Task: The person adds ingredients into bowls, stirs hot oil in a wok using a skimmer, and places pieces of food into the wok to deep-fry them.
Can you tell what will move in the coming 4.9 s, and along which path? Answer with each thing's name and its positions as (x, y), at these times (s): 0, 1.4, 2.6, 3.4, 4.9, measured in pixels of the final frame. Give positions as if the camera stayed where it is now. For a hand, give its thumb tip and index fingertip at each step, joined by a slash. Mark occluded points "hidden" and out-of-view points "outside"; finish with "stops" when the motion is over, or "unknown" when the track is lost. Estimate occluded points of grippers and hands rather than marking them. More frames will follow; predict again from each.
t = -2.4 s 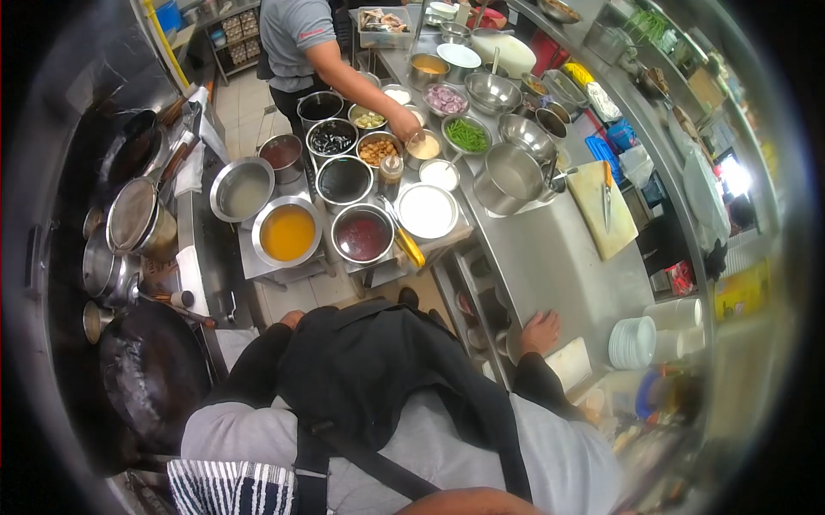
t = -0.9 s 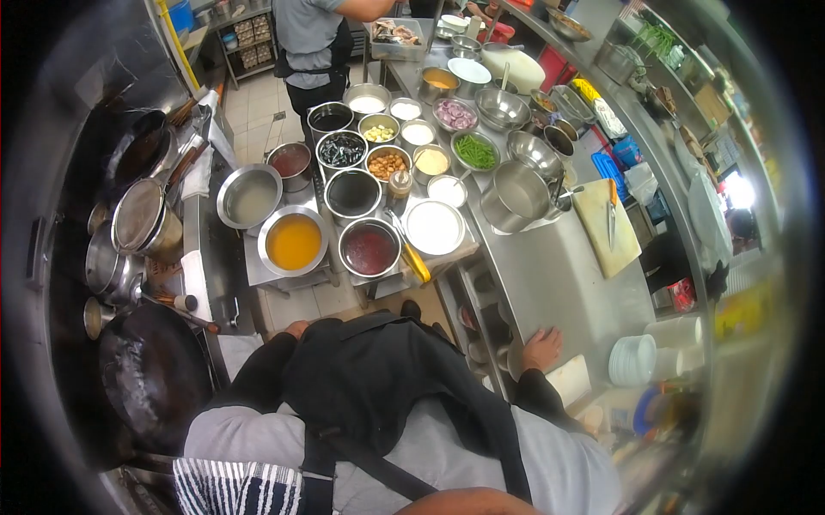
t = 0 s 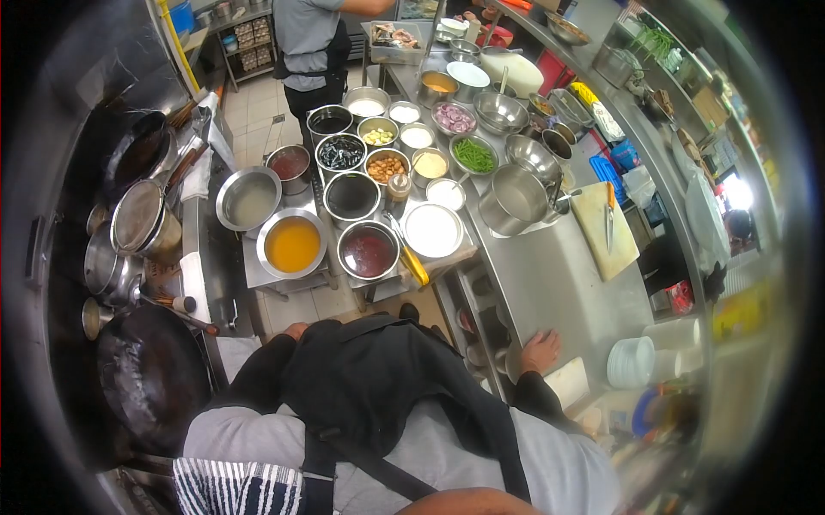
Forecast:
left hand: (311, 337)/(310, 336) (312, 340)/(308, 336) (311, 337)/(309, 335) (312, 340)/(308, 337) (335, 341)/(330, 339)

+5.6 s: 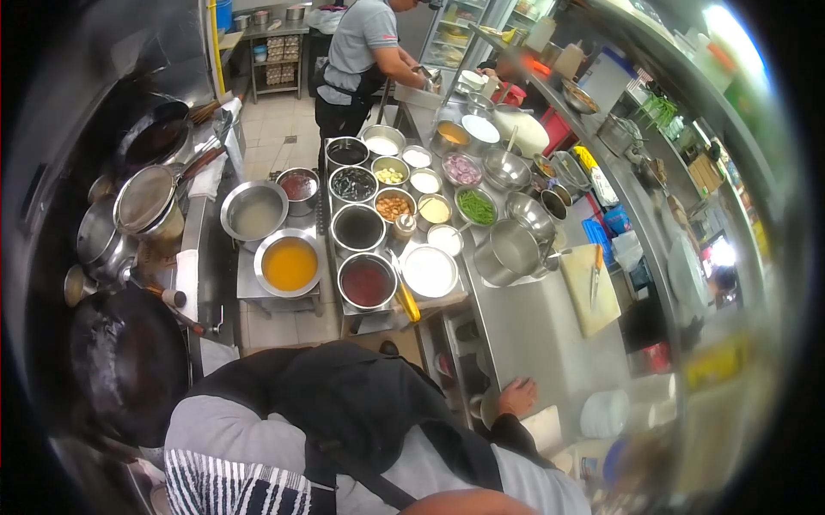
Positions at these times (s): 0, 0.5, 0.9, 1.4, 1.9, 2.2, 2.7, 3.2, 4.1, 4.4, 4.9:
left hand: (323, 361)/(318, 359) (319, 357)/(315, 355) (287, 361)/(282, 359) stops

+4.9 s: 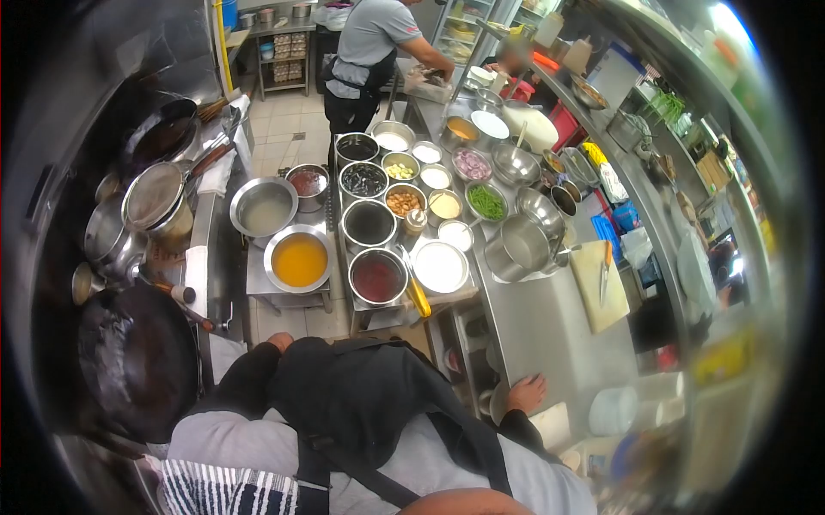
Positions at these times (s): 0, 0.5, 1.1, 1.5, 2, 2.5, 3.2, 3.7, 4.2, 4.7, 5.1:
left hand: (296, 353)/(291, 349) (294, 356)/(290, 350) (295, 355)/(291, 349) (296, 354)/(291, 350) (296, 354)/(292, 349) (295, 350)/(291, 346) (297, 352)/(291, 349) (295, 362)/(289, 361) (297, 377)/(290, 371) (292, 392)/(289, 386) (305, 405)/(301, 397)

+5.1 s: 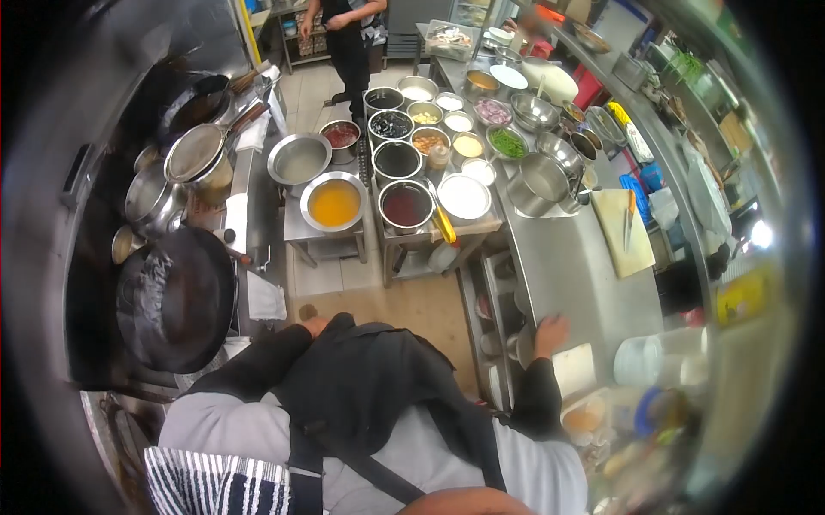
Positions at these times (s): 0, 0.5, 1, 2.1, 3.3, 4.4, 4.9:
left hand: (335, 335)/(332, 330) (345, 331)/(350, 332) (342, 339)/(354, 337) (287, 245)/(276, 224) (274, 183)/(265, 190) (224, 92)/(254, 96) (329, 137)/(350, 122)
right hand: (551, 318)/(564, 312) (451, 398)/(457, 388) (503, 343)/(513, 334) (541, 295)/(551, 283) (545, 295)/(554, 287) (583, 264)/(578, 258) (503, 173)/(492, 175)

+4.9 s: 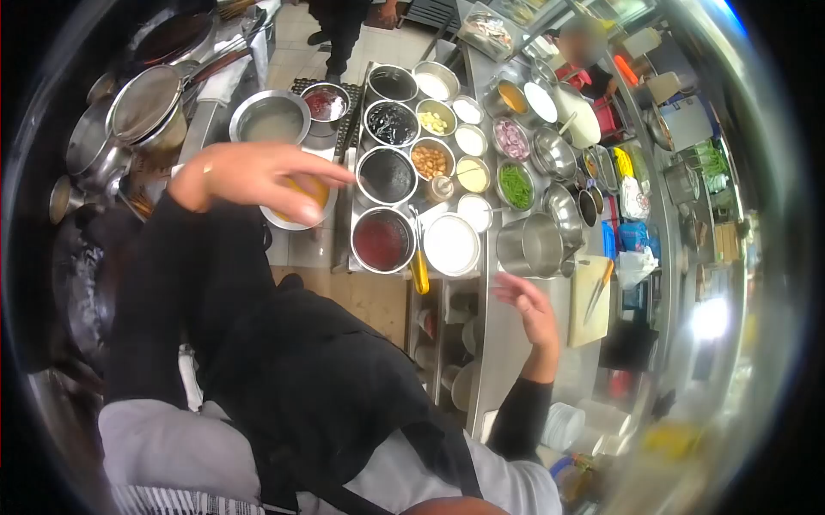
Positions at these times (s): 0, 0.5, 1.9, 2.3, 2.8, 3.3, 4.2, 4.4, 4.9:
round wire mesh skimmer: hidden hidden (161, 8) (178, 22) (158, 30) outside (179, 19) (178, 6) (150, 8)
left hand: (313, 225)/(350, 177) (248, 173)/(235, 172) (236, 159)/(224, 159) (247, 169)/(237, 168) (239, 154)/(227, 157) (241, 174)/(233, 173) (237, 167)/(229, 162) stops
right hand: (524, 299)/(504, 274) (500, 342)/(514, 342) stops

